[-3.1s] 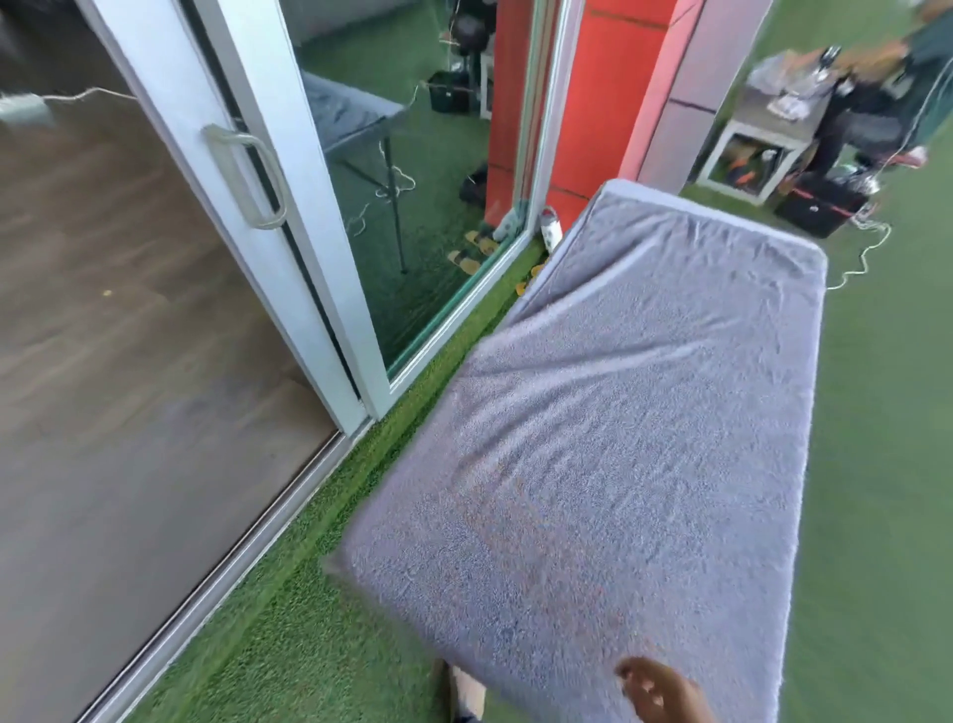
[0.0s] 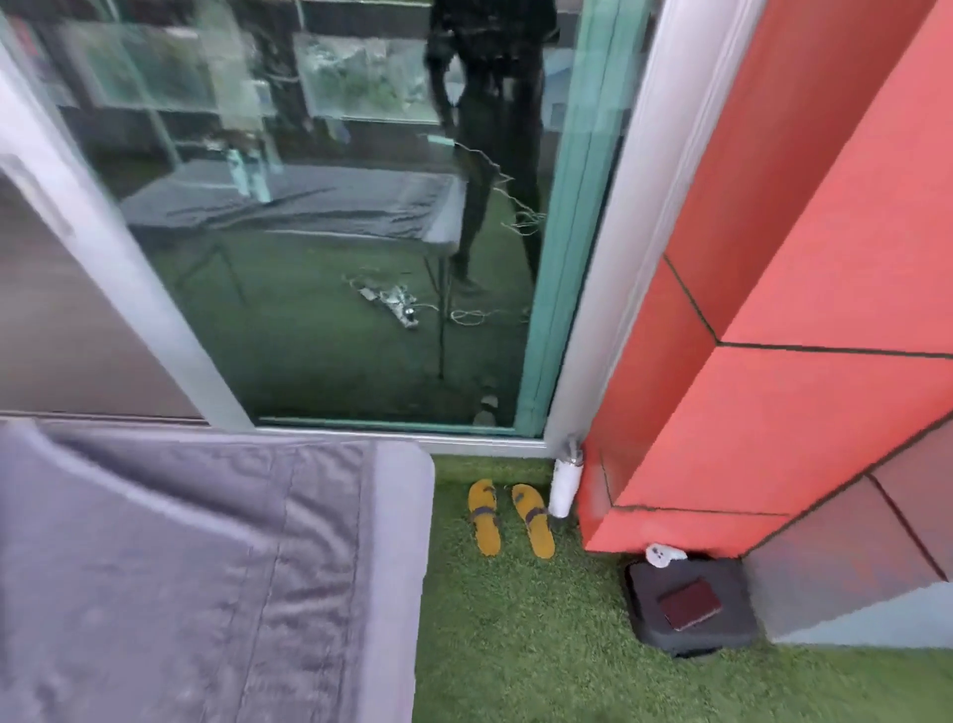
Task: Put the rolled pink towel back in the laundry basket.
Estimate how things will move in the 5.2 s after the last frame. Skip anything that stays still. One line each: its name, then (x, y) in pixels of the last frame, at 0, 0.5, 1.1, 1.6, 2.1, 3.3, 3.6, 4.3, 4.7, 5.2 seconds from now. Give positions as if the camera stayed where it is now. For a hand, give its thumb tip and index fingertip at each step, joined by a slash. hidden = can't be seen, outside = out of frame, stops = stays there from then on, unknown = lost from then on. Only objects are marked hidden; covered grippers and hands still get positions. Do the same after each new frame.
gray bath towel: (171, 581) (171, 581) (123, 587) (57, 594) (77, 583) stops

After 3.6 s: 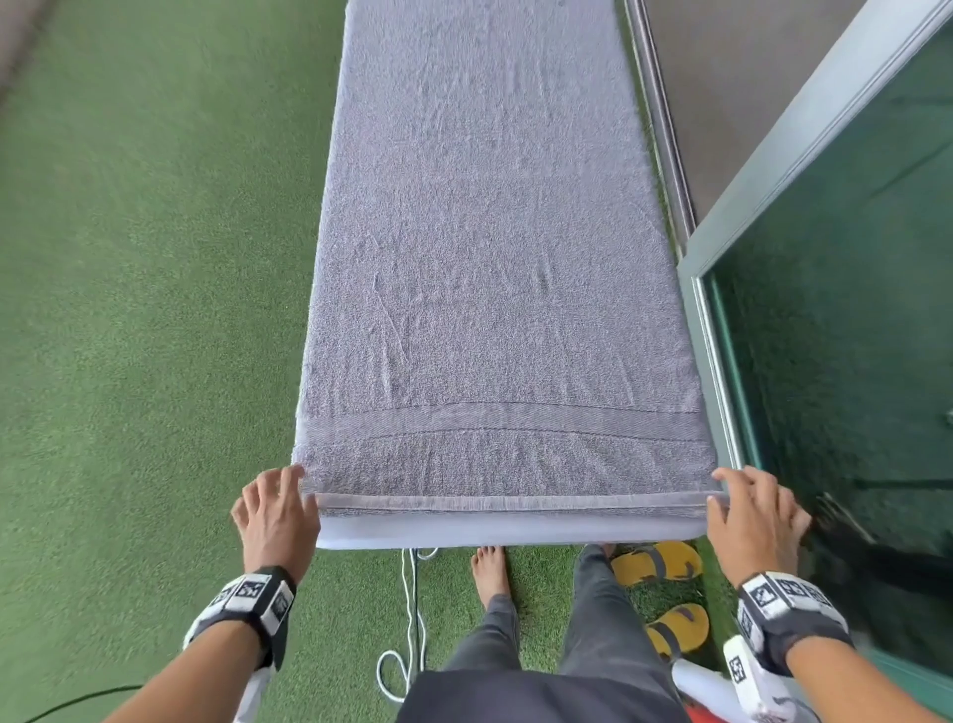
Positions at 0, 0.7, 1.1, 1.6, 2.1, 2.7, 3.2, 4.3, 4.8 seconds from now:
left hand: (312, 504)/(306, 484) (330, 521)/(333, 499) (297, 517)/(323, 497) (288, 536)/(309, 518) (314, 539)/(324, 509) (330, 508)/(333, 508) (330, 519)/(342, 501) (343, 494)/(349, 499) (328, 508)/(349, 483)
right hand: (713, 512)/(712, 494) (703, 510)/(690, 488) (697, 509)/(687, 492) (713, 524)/(701, 512) (677, 523)/(669, 505) (695, 500)/(690, 511) (686, 519)/(670, 495) (684, 492)/(673, 496) (677, 501)/(661, 478)

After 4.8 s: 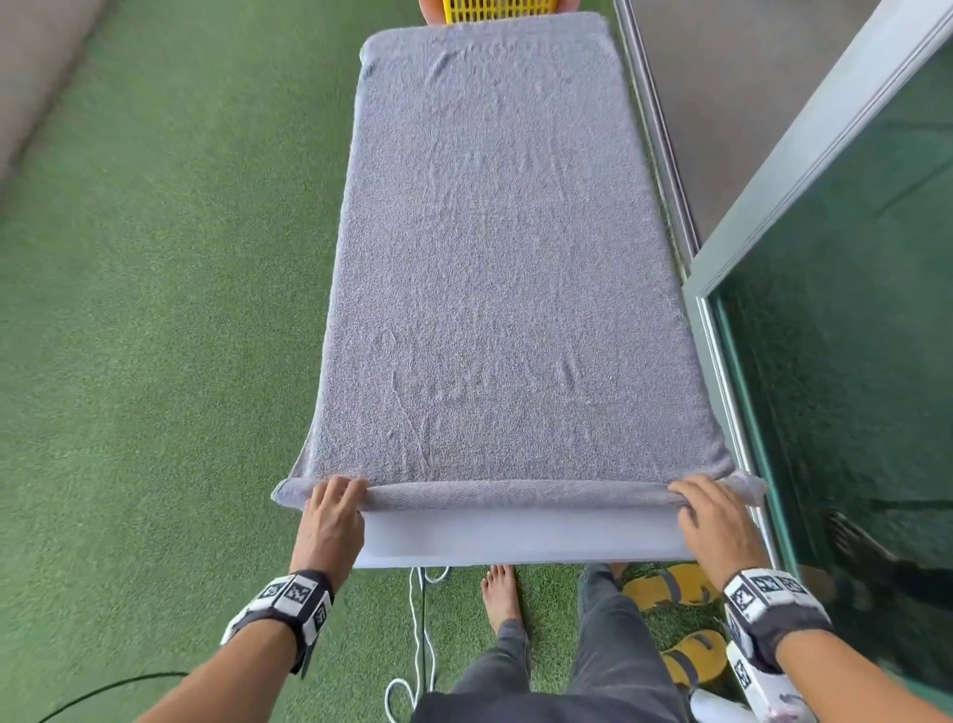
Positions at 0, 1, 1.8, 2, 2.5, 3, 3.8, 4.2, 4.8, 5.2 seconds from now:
gray bath towel: (506, 271) (507, 291) (506, 278) (507, 276) (506, 282) (505, 276) (504, 252) (504, 246) (505, 322) (515, 309)
left hand: (342, 527)/(363, 501) (350, 549)/(369, 520) (351, 485)/(358, 475) (344, 505)/(364, 487) (357, 487)/(367, 477) (366, 477)/(366, 449) (368, 428)/(370, 414) (360, 454)/(375, 436) (356, 518)/(370, 504) (348, 536)/(372, 499)
right hand: (690, 519)/(673, 495) (692, 545)/(684, 515) (693, 476)/(685, 476) (678, 493)/(671, 478) (684, 473)/(671, 458) (677, 471)/(668, 445) (652, 426)/(661, 412) (669, 436)/(659, 417) (687, 510)/(679, 493) (672, 547)/(666, 510)

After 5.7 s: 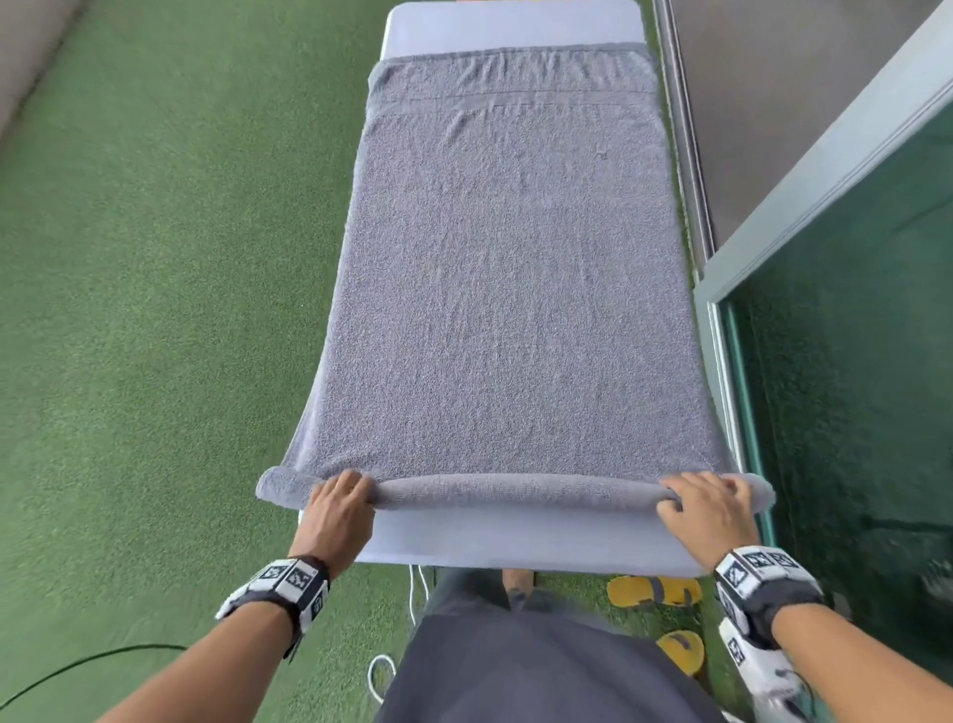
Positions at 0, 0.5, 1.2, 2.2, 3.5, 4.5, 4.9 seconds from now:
gray bath towel: (517, 298) (514, 289) (512, 270) (513, 358) (510, 370) (513, 388) (512, 399)
left hand: (357, 503)/(370, 503) (357, 504)/(372, 480) (354, 430)/(364, 429) (355, 515)/(370, 518) (355, 500)/(368, 482) (359, 495)/(371, 487) (374, 563)/(378, 537)
right hand: (667, 505)/(661, 494) (669, 520)/(659, 485) (653, 435)/(651, 431) (662, 579)/(650, 538) (652, 512)/(645, 495) (655, 509)/(644, 491) (648, 577)/(642, 533)

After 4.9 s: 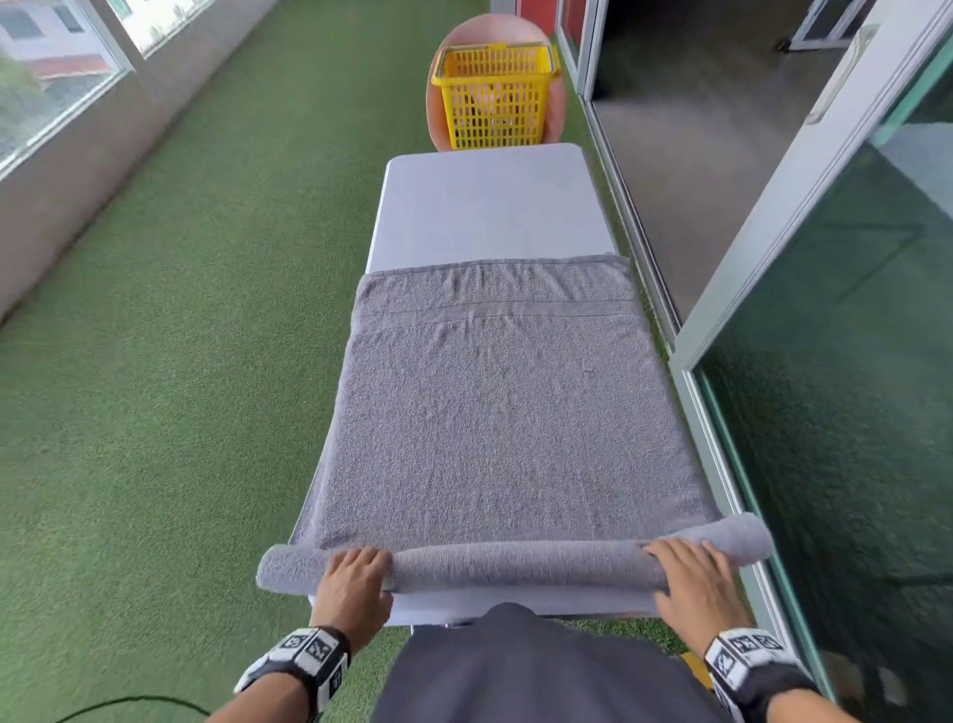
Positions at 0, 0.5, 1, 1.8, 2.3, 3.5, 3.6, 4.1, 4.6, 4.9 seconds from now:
gray bath towel: (506, 444) (512, 443) (512, 445) (509, 443) (510, 439) (515, 452) (517, 464) (527, 469) (527, 466) (525, 431)
left hand: (383, 618)/(387, 590) (391, 607)/(397, 563) (402, 594)/(402, 556) (393, 496)/(397, 475) (393, 492)/(390, 462) (407, 504)/(407, 477) (410, 494)/(403, 482) (421, 488)/(418, 468) (412, 471)/(407, 462) (484, 463)/(464, 410)
right hand: (655, 611)/(642, 566) (661, 625)/(644, 569) (650, 591)/(633, 545) (639, 488)/(633, 461) (632, 481)/(626, 452) (634, 498)/(622, 456) (635, 495)/(626, 469) (641, 485)/(628, 456) (632, 464)/(625, 438) (564, 460)/(578, 406)

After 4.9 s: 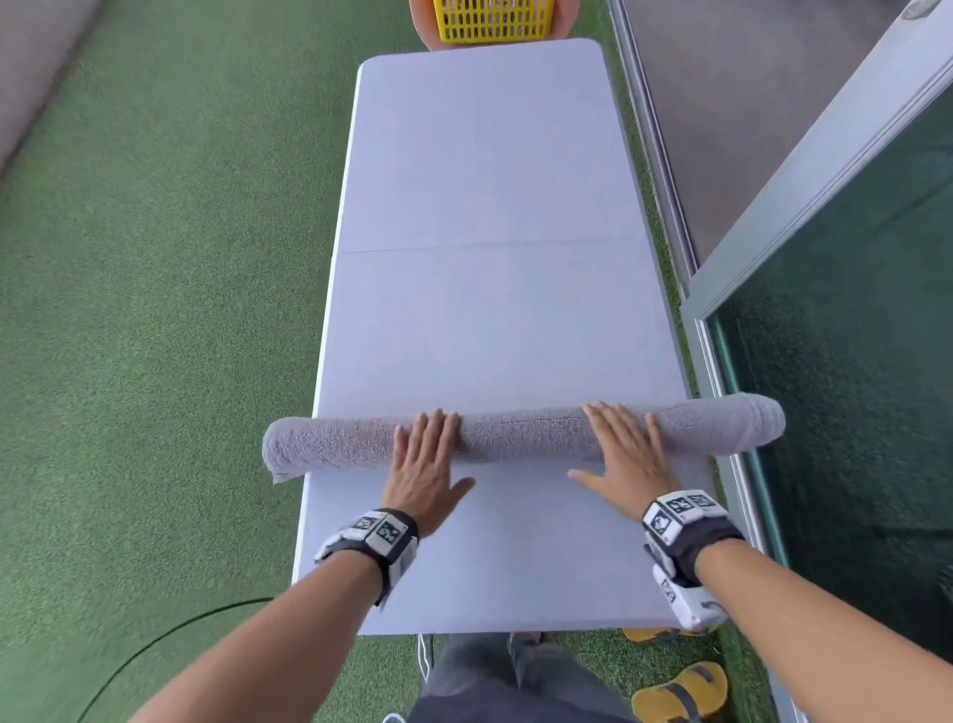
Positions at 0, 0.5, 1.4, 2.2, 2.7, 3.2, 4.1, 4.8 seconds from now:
gray bath towel: (524, 435) (523, 447) (512, 498) (524, 557) hidden hidden hidden hidden
left hand: (478, 474)/(455, 412) (349, 490)/(347, 444) (500, 577)/(474, 555) outside unknown
right hand: (567, 469)/(586, 404) (664, 470)/(684, 418) (493, 535)/(582, 506) (515, 601)/(560, 518) unknown

